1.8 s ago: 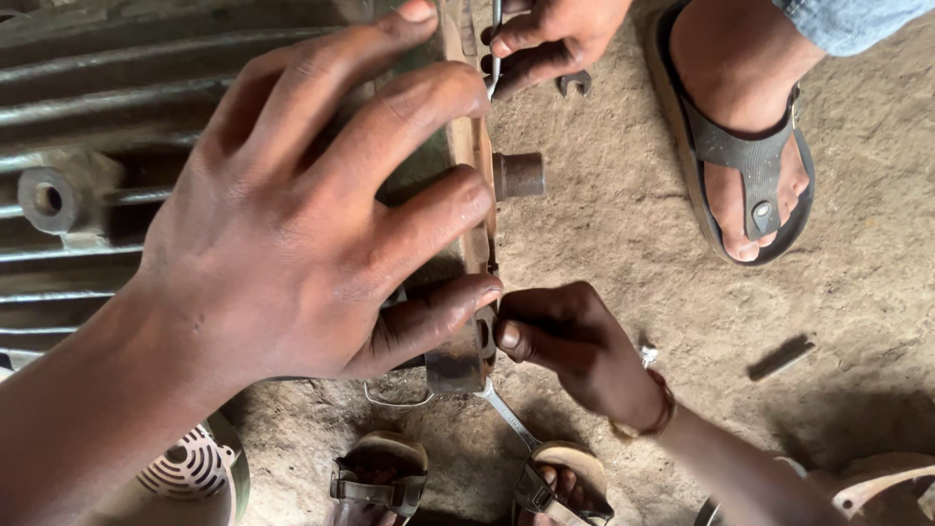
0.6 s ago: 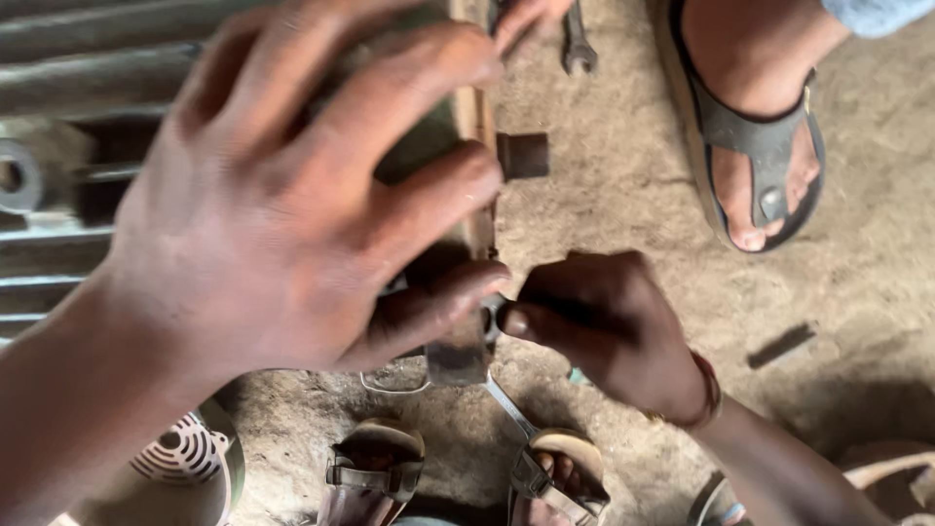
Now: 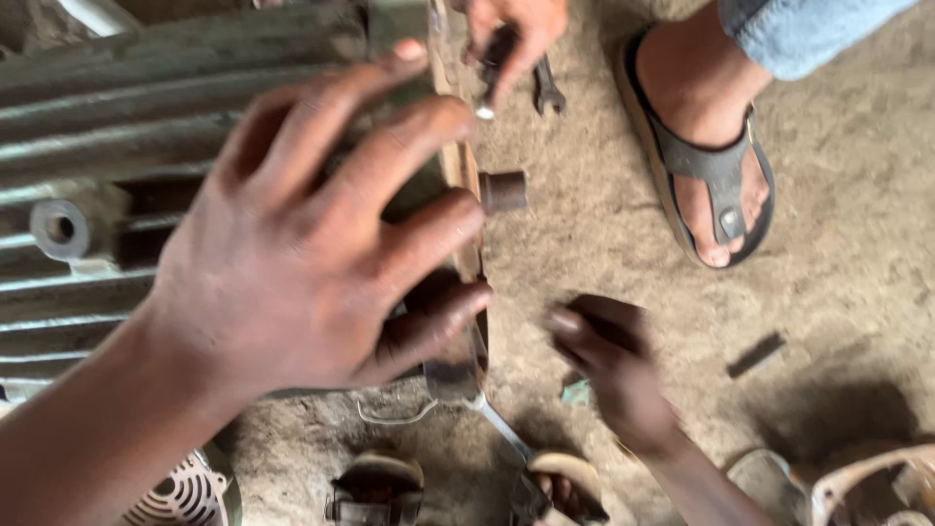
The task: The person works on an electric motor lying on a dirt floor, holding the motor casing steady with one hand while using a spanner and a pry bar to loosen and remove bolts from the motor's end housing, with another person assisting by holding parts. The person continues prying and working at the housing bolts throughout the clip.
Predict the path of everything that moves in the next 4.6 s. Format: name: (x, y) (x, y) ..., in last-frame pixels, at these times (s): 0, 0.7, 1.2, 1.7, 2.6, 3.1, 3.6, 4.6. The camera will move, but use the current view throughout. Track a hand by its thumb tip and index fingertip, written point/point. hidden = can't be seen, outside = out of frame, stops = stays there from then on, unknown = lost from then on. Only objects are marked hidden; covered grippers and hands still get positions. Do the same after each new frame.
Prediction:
dark open-ended spanner: (557, 316) (489, 295) (480, 327) (487, 308) (479, 315) (475, 338) (510, 295) (552, 249)
left hand: (481, 298)/(441, 199) (476, 299)/(434, 197) (476, 293)/(437, 192) (478, 301)/(459, 186) (469, 299)/(421, 204) (476, 304)/(427, 202) (469, 296)/(421, 196) (473, 299)/(443, 189)
right hand: (575, 311)/(571, 302) (491, 319)/(501, 287) (492, 339)/(497, 362) (523, 301)/(505, 314) (474, 321)/(489, 312) (494, 346)/(484, 358) (531, 313)/(548, 303) (552, 250)/(562, 292)

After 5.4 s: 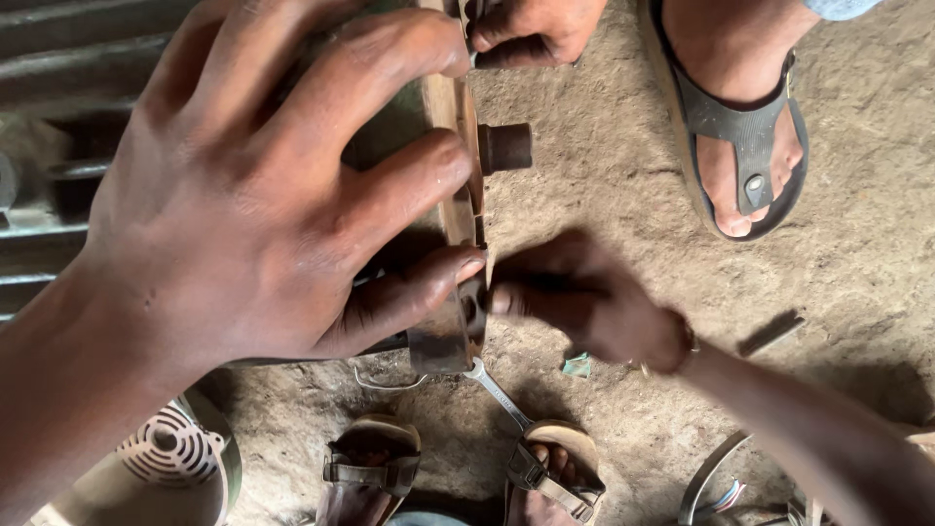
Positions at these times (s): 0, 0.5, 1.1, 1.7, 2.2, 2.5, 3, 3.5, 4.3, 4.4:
dark open-ended spanner: (476, 297) (502, 272) (487, 280) (471, 285) (474, 307) (498, 276) (476, 287) (490, 270) (479, 312) (478, 309)
left hand: (461, 259)/(429, 139) (456, 253)/(410, 140) (454, 260)/(418, 145) (436, 266)/(404, 149) (450, 263)/(412, 146) (451, 261)/(414, 142) (434, 258)/(402, 147) (420, 250)/(384, 156) (397, 226)/(388, 157) (406, 232)/(382, 164)
right hand: (466, 291)/(472, 302) (512, 279)/(532, 275) (498, 299)/(544, 247) (494, 289)/(511, 250) (505, 296)/(510, 332) (518, 290)/(538, 286) (485, 262)/(517, 281) (503, 277)/(515, 282) (490, 312)/(530, 351) (493, 313)/(521, 355)

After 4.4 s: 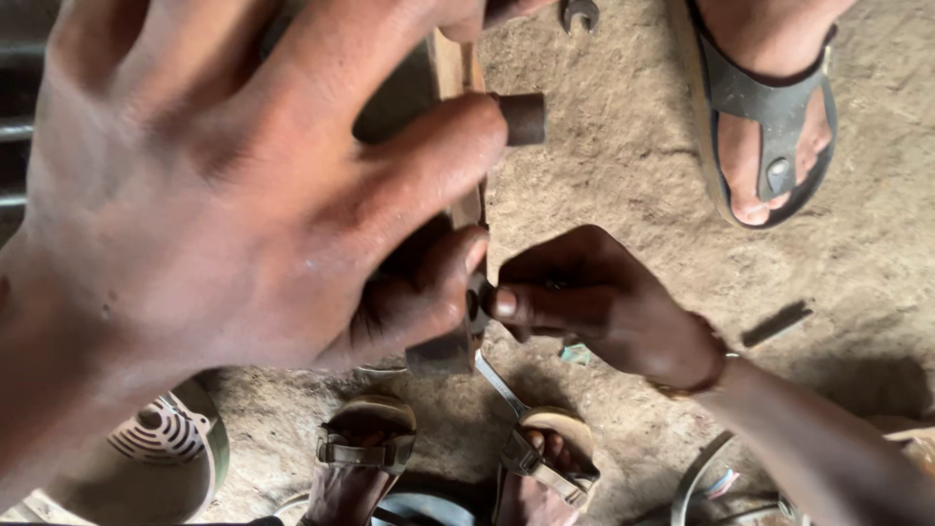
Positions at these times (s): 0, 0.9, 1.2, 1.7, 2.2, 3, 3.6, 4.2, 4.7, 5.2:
dark open-ended spanner: (484, 297) (480, 277) (480, 280) (477, 301) (556, 224) (530, 255) (507, 281) (486, 305) (470, 322) (538, 280)
left hand: (414, 215)/(387, 135) (455, 225)/(425, 116) (412, 229)/(414, 126) (452, 200)/(410, 125) (475, 207)/(420, 117) (466, 286)/(470, 241) (481, 275)/(483, 234) (455, 281)/(461, 243) (448, 293)/(462, 248) (470, 247)/(495, 231)
right hand: (501, 302)/(527, 345) (498, 265)/(519, 279) (499, 271)/(518, 273) (507, 293)/(502, 313) (526, 199)/(553, 242) (496, 279)/(501, 283) (518, 288)/(526, 287) (485, 275)/(483, 281) (488, 320)/(481, 333) (534, 269)/(533, 281)

